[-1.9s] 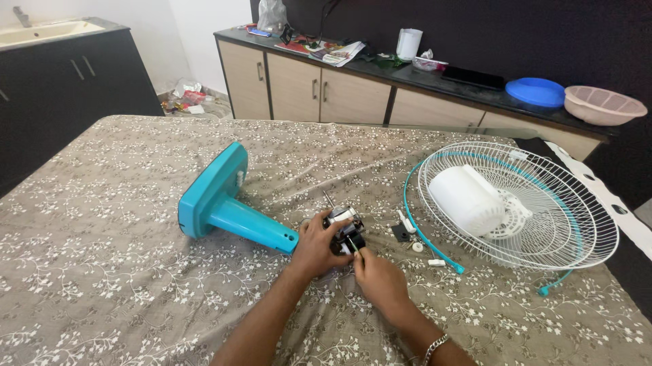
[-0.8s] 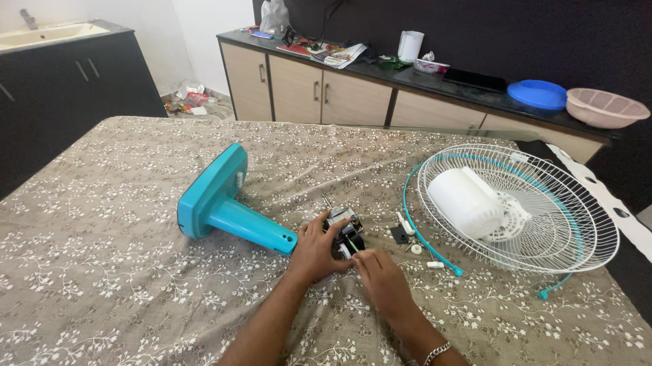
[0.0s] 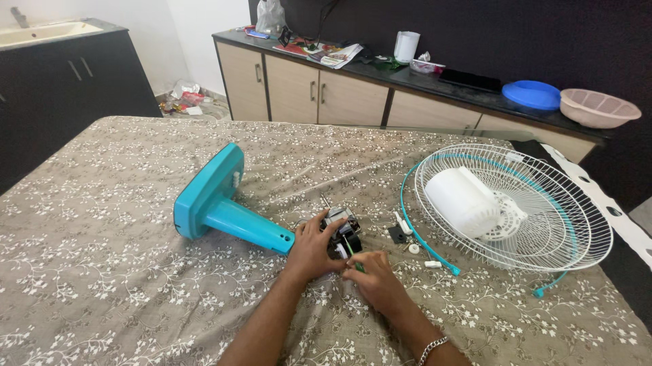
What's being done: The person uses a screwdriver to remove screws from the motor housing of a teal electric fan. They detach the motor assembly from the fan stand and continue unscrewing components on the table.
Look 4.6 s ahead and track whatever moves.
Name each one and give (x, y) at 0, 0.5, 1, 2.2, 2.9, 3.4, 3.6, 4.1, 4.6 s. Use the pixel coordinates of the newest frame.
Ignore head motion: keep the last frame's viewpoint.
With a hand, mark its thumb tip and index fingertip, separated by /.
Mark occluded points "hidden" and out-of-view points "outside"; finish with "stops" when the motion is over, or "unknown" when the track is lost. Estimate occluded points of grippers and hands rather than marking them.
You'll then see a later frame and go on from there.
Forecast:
left hand: (347, 268)/(343, 219) (338, 259)/(343, 219) (335, 259)/(342, 220) (335, 251)/(344, 233) stops
right hand: (351, 280)/(348, 276) (361, 263)/(366, 255) (359, 262)/(364, 259) (361, 262)/(366, 253) (356, 263)/(363, 257) (355, 262)/(363, 249) (356, 262)/(359, 258) (363, 253)/(362, 252) (363, 252)/(357, 256)

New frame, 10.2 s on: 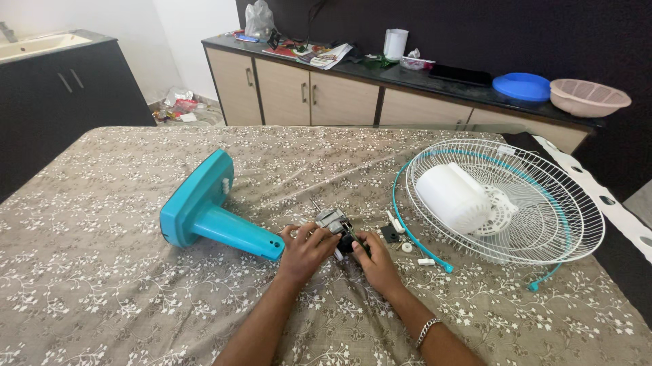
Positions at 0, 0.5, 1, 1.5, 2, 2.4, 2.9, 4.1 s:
green-handled screwdriver: (359, 240) (357, 240) (358, 240) (359, 240) (359, 240) (359, 239) (362, 240) (382, 254)
left hand: (335, 246)/(338, 237) (334, 246)/(339, 233) (336, 243)/(335, 236) (330, 247)/(338, 239) (326, 245)/(342, 235) (328, 247)/(340, 234) (339, 245)/(338, 237) (354, 245)/(349, 239)
right hand: (355, 243)/(355, 237) (354, 243)/(355, 239) (354, 243)/(356, 238) (355, 243)/(355, 241) (356, 242)/(356, 240) (356, 241)/(358, 237) (357, 240)/(358, 236) (379, 235)/(363, 231)

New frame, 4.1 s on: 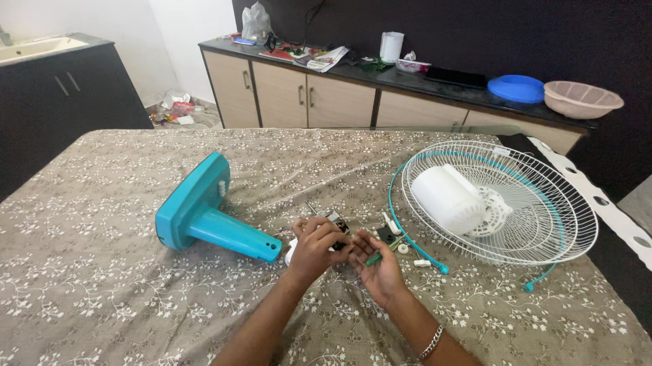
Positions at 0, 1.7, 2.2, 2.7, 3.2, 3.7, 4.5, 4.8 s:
green-handled screwdriver: (378, 256) hidden hidden hidden hidden (356, 226) (354, 265) (353, 263)
right hand: (375, 238)/(359, 233) (384, 230)/(390, 229) (334, 249)/(351, 221) (334, 246)/(344, 232) (346, 229)/(340, 227) (344, 227)/(347, 217) (354, 246)/(338, 255) (350, 247)/(332, 253)

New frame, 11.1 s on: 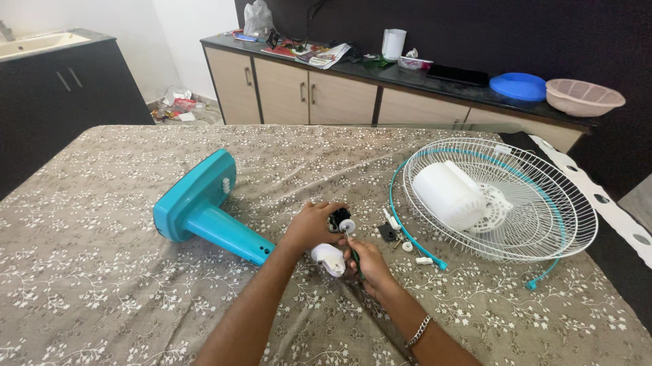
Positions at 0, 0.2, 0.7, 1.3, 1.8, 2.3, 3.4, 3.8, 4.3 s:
green-handled screwdriver: (354, 253) (353, 253) (357, 253) (354, 241) (351, 238) (352, 235) (360, 231) (358, 233) (356, 228)
right hand: (352, 240)/(342, 244) (352, 240)/(343, 245) (354, 241)/(346, 246) (351, 240)/(350, 248) (350, 237)/(355, 242) (354, 233)/(351, 244) (348, 228)/(356, 235) (348, 229)/(352, 236) (346, 233)/(352, 231)

